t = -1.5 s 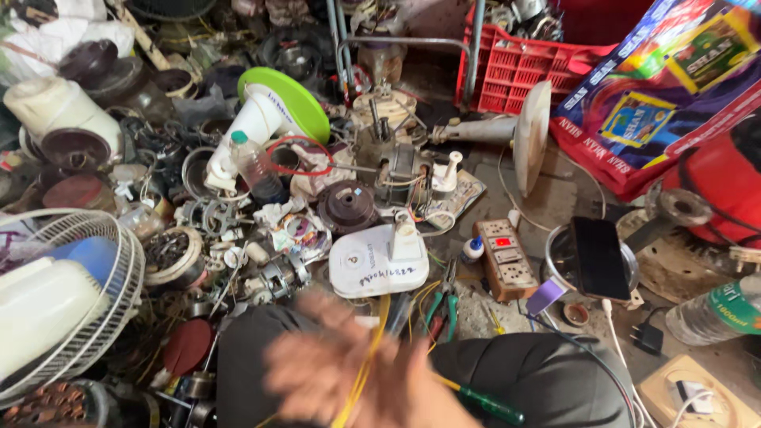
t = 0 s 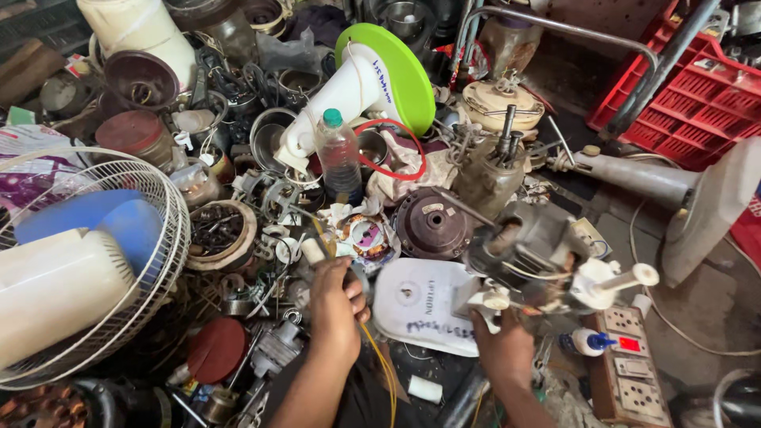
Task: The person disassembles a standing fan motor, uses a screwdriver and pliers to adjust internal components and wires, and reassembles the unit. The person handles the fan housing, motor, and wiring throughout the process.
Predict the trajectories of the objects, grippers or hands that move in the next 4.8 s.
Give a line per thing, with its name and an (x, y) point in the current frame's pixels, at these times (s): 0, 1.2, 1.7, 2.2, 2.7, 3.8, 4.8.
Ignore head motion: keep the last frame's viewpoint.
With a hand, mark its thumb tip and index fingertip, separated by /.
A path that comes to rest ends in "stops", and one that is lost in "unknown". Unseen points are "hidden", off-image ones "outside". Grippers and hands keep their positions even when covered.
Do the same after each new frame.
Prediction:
table fan with exposed motor and white base: (493, 281) (511, 275) stops
pair of yellow test wires: (376, 347) (394, 410) (392, 393) (385, 394) (398, 400) (404, 421) outside
left hand: (339, 268)/(349, 268) (369, 303)/(369, 306) (378, 304)/(387, 303) (378, 307)/(389, 298) (380, 312)/(393, 304) (411, 355)/(413, 345) (511, 380)/(507, 374)
right hand: (475, 314)/(496, 308) outside/(602, 418) outside/(618, 417) (587, 397)/(591, 385) (636, 410)/(655, 417) (673, 397)/(685, 395) (621, 384)/(622, 385)

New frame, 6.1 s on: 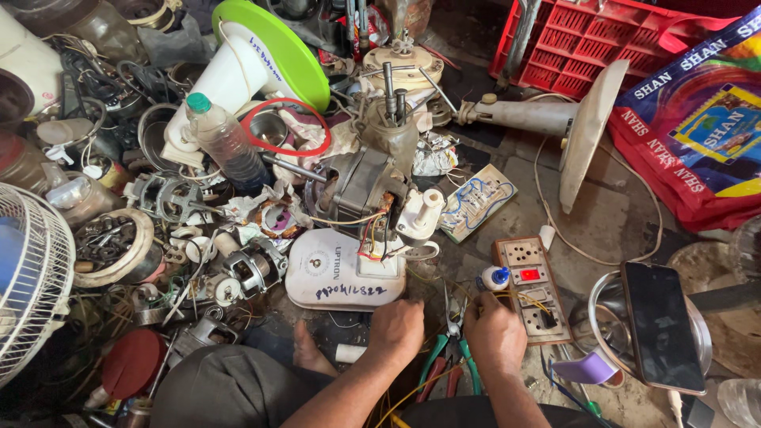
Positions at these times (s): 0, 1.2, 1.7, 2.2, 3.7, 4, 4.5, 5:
pair of yellow test wires: (416, 386) (414, 389) (411, 390) (412, 389) (423, 384) (423, 382) (416, 357) (418, 358)

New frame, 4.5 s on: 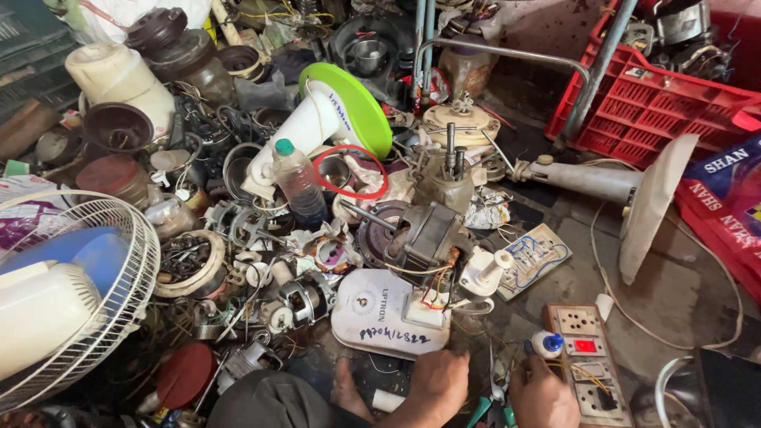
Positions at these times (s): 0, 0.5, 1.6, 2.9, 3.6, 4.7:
pair of yellow test wires: (459, 420) (461, 421) hidden outside (337, 407) (478, 388)
left hand: (461, 368)/(461, 368) (460, 370)/(461, 369) (461, 367)/(461, 367) (378, 360)/(382, 362) (310, 324)/(315, 322) (479, 403)/(475, 401)
right hand: (521, 368)/(526, 367) (520, 369)/(525, 368) (519, 366)/(525, 367) (447, 408)/(453, 384) (486, 296)/(486, 268) (519, 423)/(521, 415)

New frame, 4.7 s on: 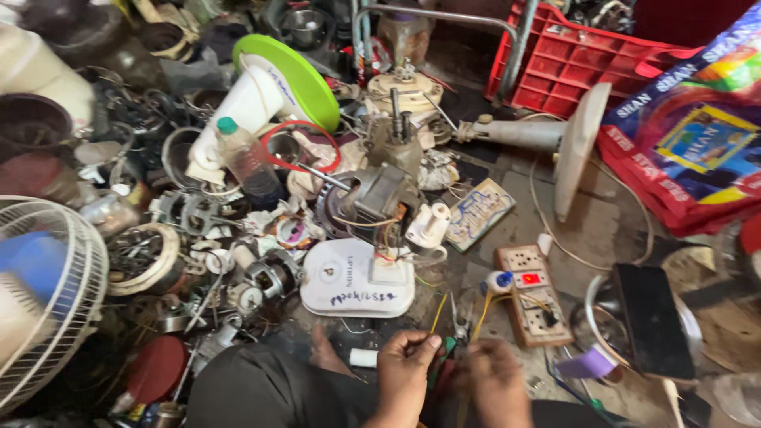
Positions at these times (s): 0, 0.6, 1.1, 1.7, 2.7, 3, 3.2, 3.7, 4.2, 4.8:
pair of yellow test wires: (436, 327) (413, 383) (410, 380) (416, 379) stops
left hand: (437, 338)/(434, 338) (415, 318)/(412, 303) (423, 319)/(417, 307) (422, 322)/(419, 305) (424, 321)/(420, 307) (424, 319)/(421, 305) (423, 310)/(422, 308) stops
right hand: (474, 349)/(475, 343) (480, 305)/(483, 301) (472, 306)/(476, 303) stops

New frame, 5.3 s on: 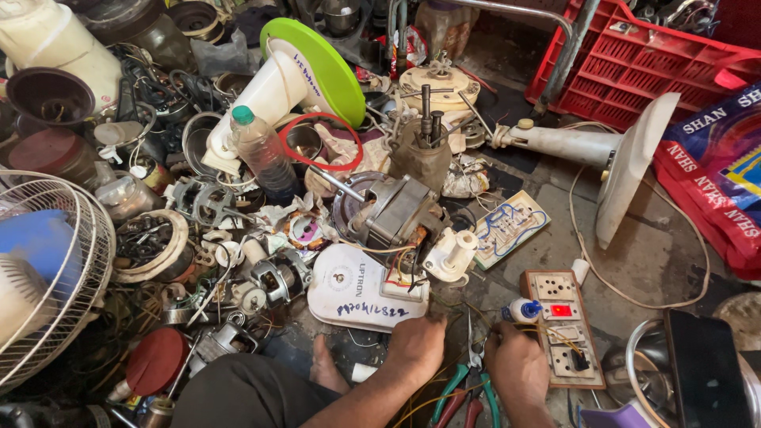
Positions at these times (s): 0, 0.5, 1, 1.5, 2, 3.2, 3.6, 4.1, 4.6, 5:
table fan with exposed motor and white base: (397, 250) (397, 250) (397, 250) (397, 250) (397, 250) (378, 253) (392, 244) (283, 242) (264, 246) (273, 241)
pair of yellow test wires: (426, 403) (426, 403) (425, 405) outside outside (304, 400) (304, 400) hidden hidden hidden
left hand: (437, 332)/(438, 329) (437, 334)/(438, 330) (436, 332)/(438, 329) (431, 355)/(426, 345) (408, 375)/(413, 374) (360, 183)/(365, 164) (382, 151)/(385, 155) (148, 151)/(175, 155) (123, 144)/(157, 160) (130, 136)/(163, 146)
right hand: (494, 335)/(495, 332) (494, 335)/(495, 332) (493, 333)/(496, 331) (523, 351)/(533, 340) (428, 418)/(438, 411) (486, 312)/(520, 273) (445, 257)/(457, 240) (278, 297)/(298, 211) (301, 278)/(305, 232) (306, 279)/(315, 231)

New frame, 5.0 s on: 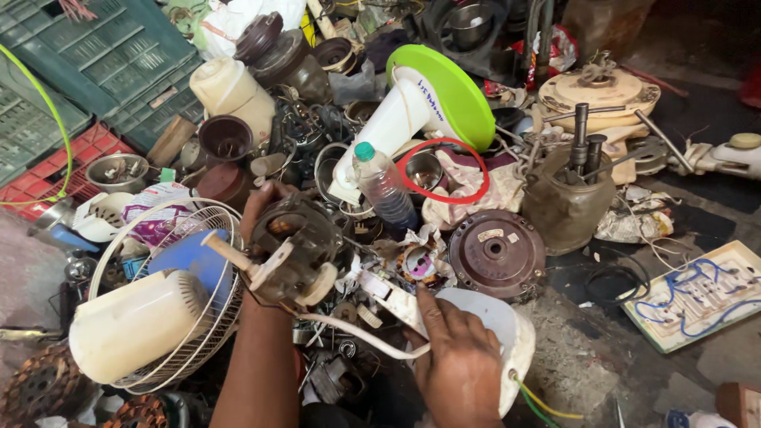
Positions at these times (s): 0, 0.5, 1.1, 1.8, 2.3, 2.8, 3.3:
table fan with exposed motor and white base: (380, 289) (339, 312) (392, 283) (384, 242) (383, 243) (387, 243) (401, 243)
left hand: (265, 185)/(290, 192) (258, 261)/(290, 231) (346, 207)/(372, 203) (324, 188)/(351, 174) (320, 184)/(353, 173) (330, 191)/(369, 184) (338, 190)/(378, 185)
right hand: (411, 338)/(424, 287) (365, 374)/(374, 314) (379, 386)/(415, 311) (371, 333)/(404, 283) (374, 339)/(407, 280) (373, 338)/(403, 281) (389, 337)/(417, 282)

